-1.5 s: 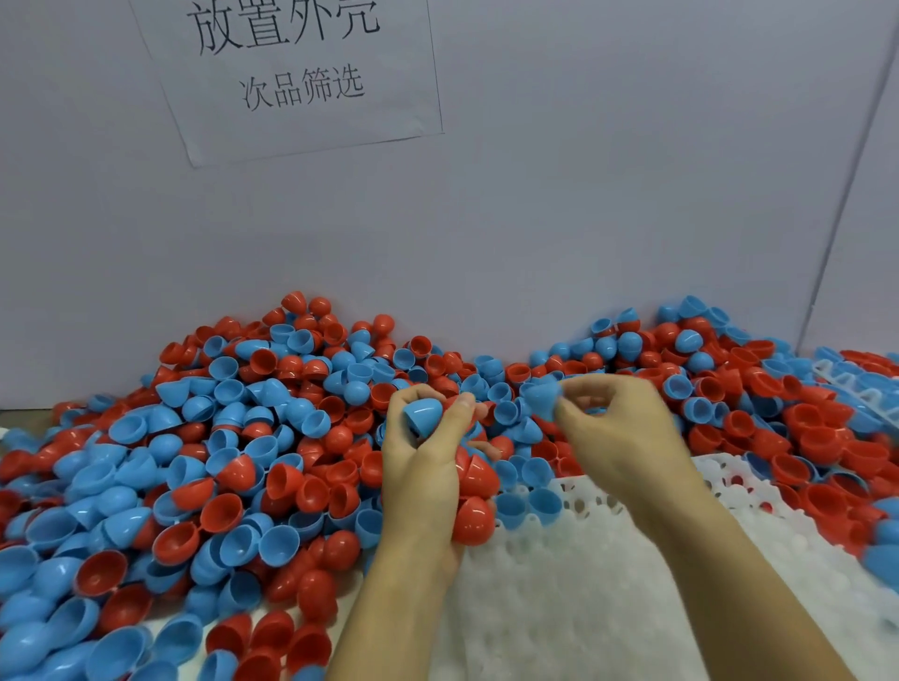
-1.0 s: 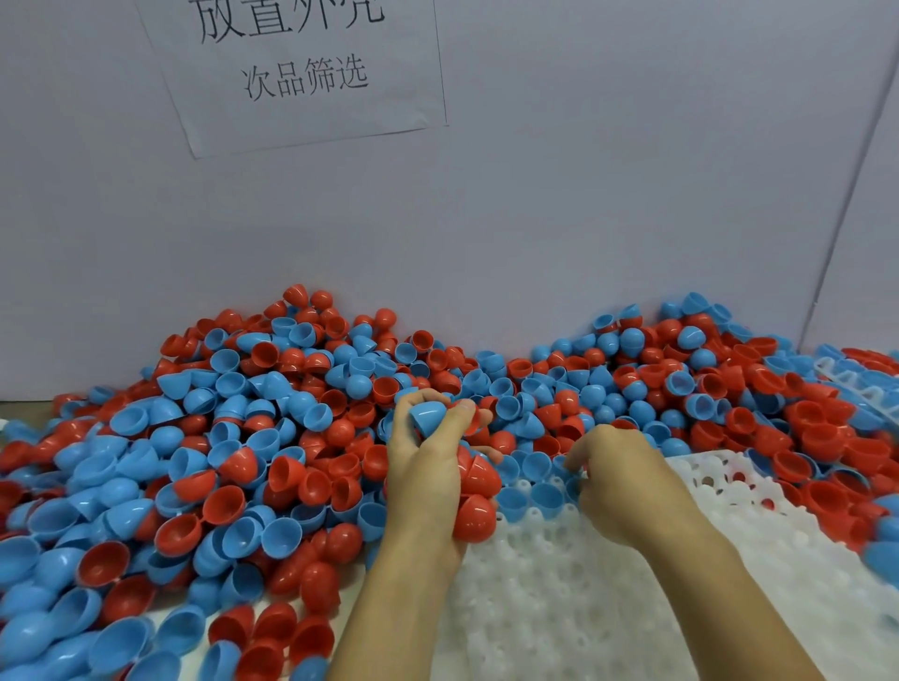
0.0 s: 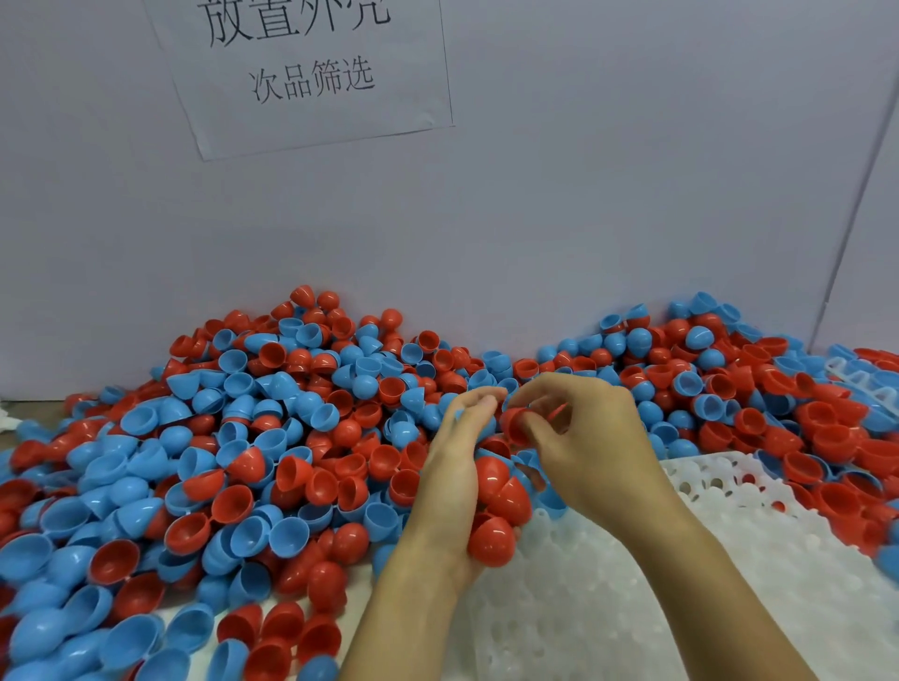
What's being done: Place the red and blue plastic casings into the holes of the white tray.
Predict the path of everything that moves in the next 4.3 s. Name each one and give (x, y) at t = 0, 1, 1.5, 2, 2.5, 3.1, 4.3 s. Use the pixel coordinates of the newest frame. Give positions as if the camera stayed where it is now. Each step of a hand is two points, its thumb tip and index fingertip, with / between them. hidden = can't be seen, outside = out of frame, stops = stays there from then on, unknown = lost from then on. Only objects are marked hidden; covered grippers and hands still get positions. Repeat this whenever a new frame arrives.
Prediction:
red plastic casing: (520, 425) (532, 436) (583, 398) (617, 487) (619, 494) stops
blue plastic casing: hidden hidden hidden hidden hidden (475, 430) (523, 395)
left hand: (491, 392)/(512, 389) (492, 410)/(496, 412) (497, 407)/(499, 411) (494, 407)/(497, 409) (488, 401)/(498, 410) (479, 393)/(511, 404) (500, 404)/(527, 407)
right hand: (521, 412)/(504, 410) (526, 427)/(522, 424) (606, 402)/(589, 392) (614, 479)/(598, 464) (608, 469)/(594, 451) (524, 410)/(517, 413) (524, 383)/(524, 387)

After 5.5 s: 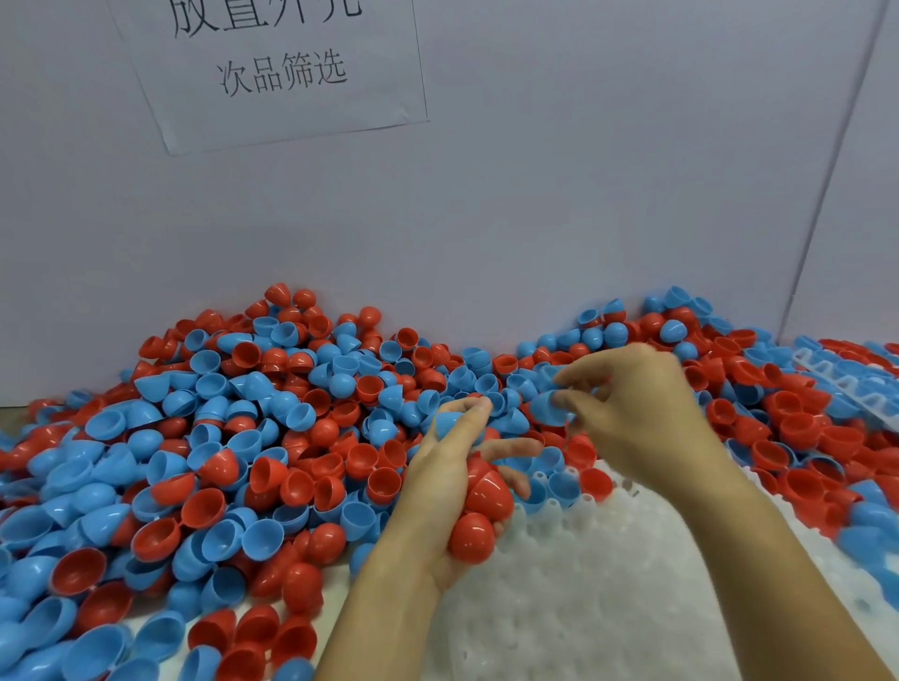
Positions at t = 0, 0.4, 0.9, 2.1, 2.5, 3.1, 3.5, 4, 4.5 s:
handful of mostly red casings: (480, 503) (480, 503) (474, 500) (490, 529) (436, 487) (420, 470) (429, 449) (428, 424) (440, 418)
blue plastic casing: (551, 407) (625, 475) (625, 478) (625, 478) (625, 478) (625, 478) (625, 478) hidden hidden
blue plastic casing: (449, 424) (447, 427) (460, 431) (516, 424) (651, 410) (654, 467) (658, 472) (658, 472) hidden
red plastic casing: hidden hidden hidden hidden hidden hidden hidden (442, 440) (476, 421)
left hand: (491, 398)/(496, 397) (493, 403)/(493, 403) (462, 396)/(497, 410) (504, 414)/(520, 423) (413, 434)/(446, 442) (384, 435)/(408, 428) (436, 425)/(434, 404) (438, 406)/(433, 379) (439, 377)/(448, 391)
right hand: (555, 392)/(549, 382) (631, 465)/(608, 448) (640, 461)/(598, 444) (529, 416)/(506, 401) (650, 398)/(639, 379) (656, 467)/(633, 441) (640, 421)/(614, 392) (435, 435)/(434, 419) (488, 421)/(461, 402)

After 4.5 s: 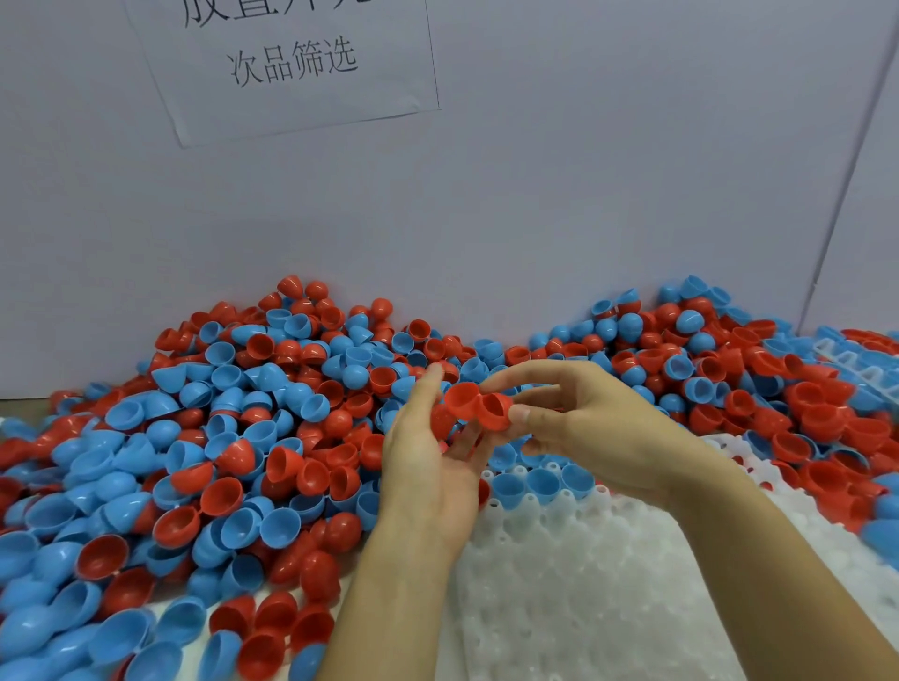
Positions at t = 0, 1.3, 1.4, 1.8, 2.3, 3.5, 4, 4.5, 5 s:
handful of mostly red casings: (455, 409) (473, 372) (472, 375) (462, 385) (457, 389) (461, 438) (469, 410) (464, 409) hidden
red plastic casing: (492, 411) (514, 380) (513, 379) (505, 381) (520, 379) (491, 406) (528, 394) (513, 384) (501, 372)
left hand: (454, 367)/(463, 381) (500, 357)/(508, 379) (513, 365)/(522, 374) (493, 379)/(516, 396) (482, 388)/(490, 418) (514, 429)/(497, 444) (549, 412)/(523, 369) (527, 382)/(530, 354) (486, 351)/(494, 395)
right hand: (503, 411)/(477, 392) (521, 378)/(503, 353) (519, 380)/(502, 354) (497, 390)/(491, 354) (524, 359)/(497, 369) (489, 418)/(474, 388) (533, 360)/(529, 366) (518, 346)/(520, 365) (522, 340)/(511, 347)

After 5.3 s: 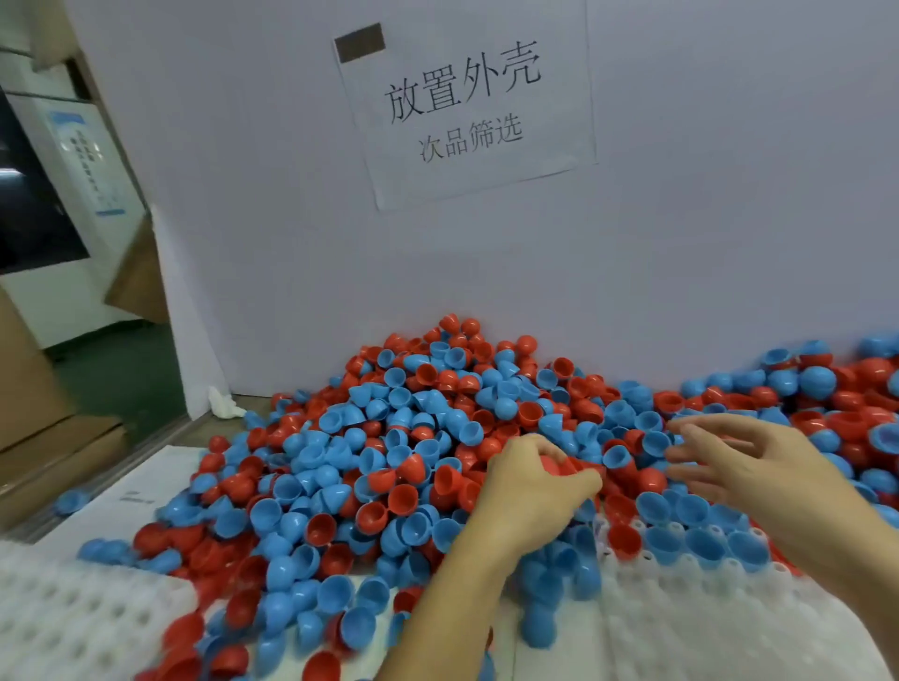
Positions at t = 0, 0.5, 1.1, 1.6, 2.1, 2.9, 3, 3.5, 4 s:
red plastic casing: (558, 466) (287, 385) hidden hidden hidden hidden hidden hidden hidden
red plastic casing: hidden hidden (608, 421) (631, 431) (576, 451) (255, 392) stops
left hand: (599, 469)/(578, 470) (333, 373)/(283, 361) (646, 428)/(627, 415) (642, 447)/(652, 436) (591, 447)/(589, 465) (505, 364)/(486, 335) (506, 358)/(459, 328) (502, 384)/(454, 344) (462, 329)/(447, 325)
right hand: (677, 423)/(665, 422) (672, 429)/(662, 430) (650, 415)/(624, 424) (659, 428)/(632, 416) (638, 423)/(613, 430) (646, 440)/(626, 438) (653, 435)/(632, 432) (663, 426)/(642, 425) (662, 425)/(641, 424)

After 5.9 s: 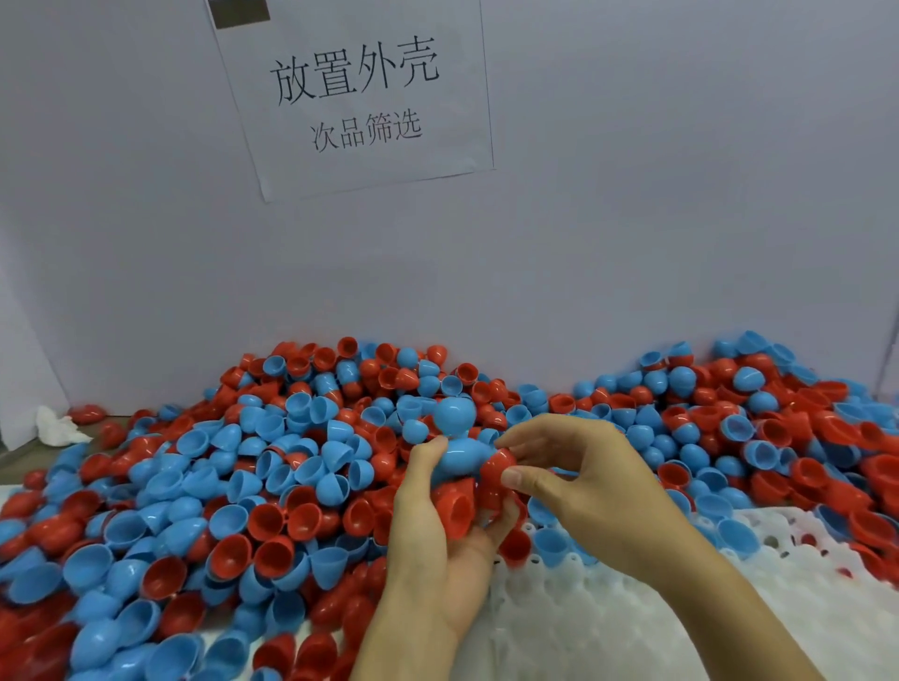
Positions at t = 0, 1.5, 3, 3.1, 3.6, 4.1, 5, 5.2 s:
handful of blue and red casings: hidden (435, 462) (460, 464) (460, 464) (473, 463) (504, 484) (484, 465) (476, 462)
red plastic casing: (497, 470) (498, 491) (772, 534) (772, 534) (781, 542) stops
blue plastic casing: hidden hidden hidden hidden hidden (560, 455) (531, 464) (507, 477)
right hand: (495, 471)/(491, 449) (490, 478)/(494, 452) (770, 521)/(736, 495) (770, 516)/(738, 490) (718, 398)/(692, 391) (523, 426)/(521, 436) (536, 455)/(521, 430) (519, 479)/(505, 439)

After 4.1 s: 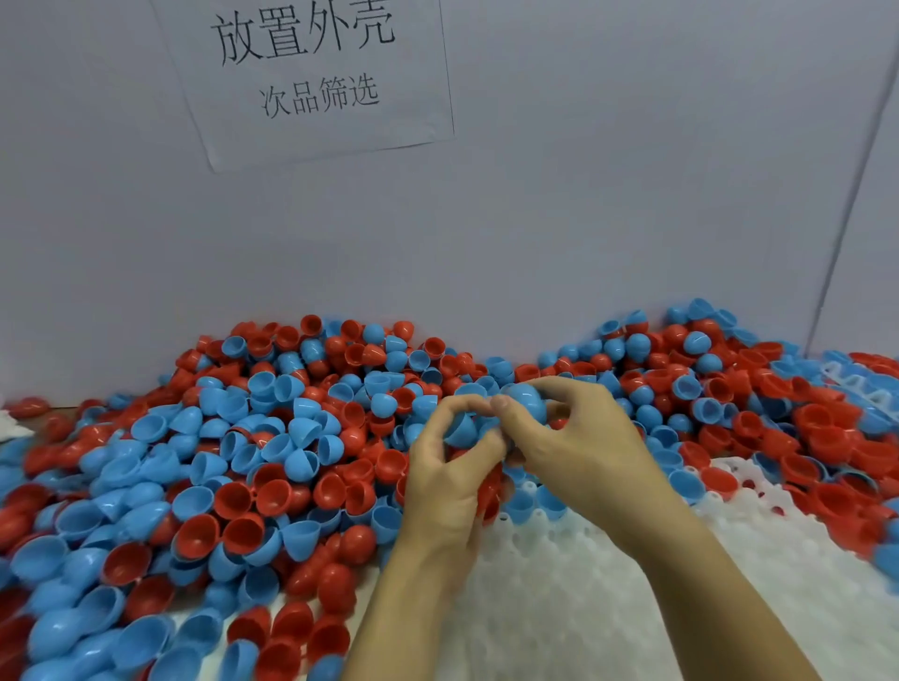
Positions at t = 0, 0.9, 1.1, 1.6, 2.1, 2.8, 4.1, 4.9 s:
handful of blue and red casings: (472, 447) (453, 431) (444, 429) (430, 429) (454, 427) (451, 428) (465, 432) (468, 452)
blue plastic casing: (521, 404) (494, 416) (473, 432) (455, 433) (487, 444) (755, 448) hidden (762, 482)
left hand: (510, 422)/(503, 407) (451, 406)/(453, 398) (447, 405)/(456, 401) (434, 406)/(439, 406) (456, 411)/(451, 396) (457, 412)/(450, 398) (469, 417)/(462, 400) (475, 407)/(470, 398)
right hand: (489, 389)/(487, 400) (502, 418)/(486, 393) (487, 442)/(472, 404) (473, 442)/(469, 443) (480, 437)/(475, 445) (745, 440)/(763, 456) (655, 412)/(638, 391) (512, 412)/(491, 383)

